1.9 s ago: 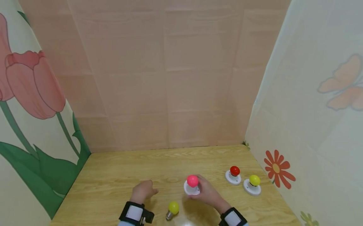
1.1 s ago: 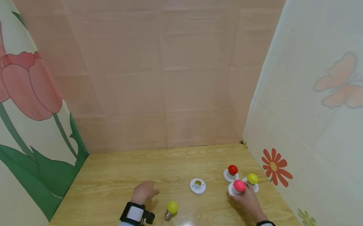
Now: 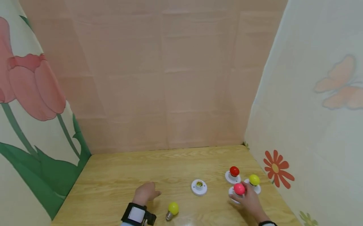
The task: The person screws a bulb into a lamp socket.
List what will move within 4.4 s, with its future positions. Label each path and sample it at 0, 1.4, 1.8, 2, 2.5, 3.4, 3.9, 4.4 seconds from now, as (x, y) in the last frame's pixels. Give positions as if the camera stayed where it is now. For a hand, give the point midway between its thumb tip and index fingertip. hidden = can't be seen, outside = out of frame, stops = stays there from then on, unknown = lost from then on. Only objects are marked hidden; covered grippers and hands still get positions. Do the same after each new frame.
white lamp socket: (199, 186) (199, 186) (198, 186) (199, 186) (198, 187) (198, 186) (194, 181) (184, 173)
right hand: (245, 189) (214, 188) (206, 183) (206, 184) (205, 186) (205, 186) (200, 180) (189, 172)

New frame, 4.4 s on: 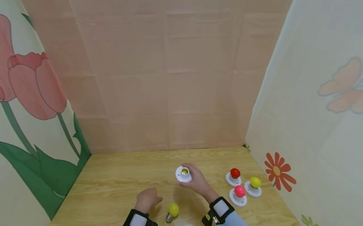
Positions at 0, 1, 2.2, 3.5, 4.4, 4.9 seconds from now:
white lamp socket: (184, 174) (187, 187) (187, 188) (187, 191) stops
yellow light bulb: (173, 211) (173, 211) (180, 169) (186, 182) stops
left hand: (168, 199) (179, 184) (192, 168) (200, 181) stops
right hand: (189, 174) (193, 186) (192, 187) stops

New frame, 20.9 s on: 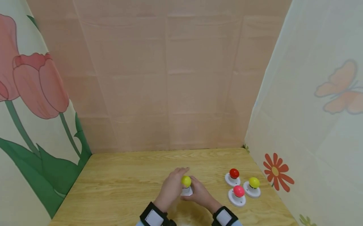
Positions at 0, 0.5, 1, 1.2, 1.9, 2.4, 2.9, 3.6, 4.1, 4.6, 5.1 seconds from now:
left hand: (196, 178) (196, 179) (197, 183) (196, 182) (196, 179) (197, 182) (197, 176) (197, 181) (198, 182) (198, 183) (197, 185)

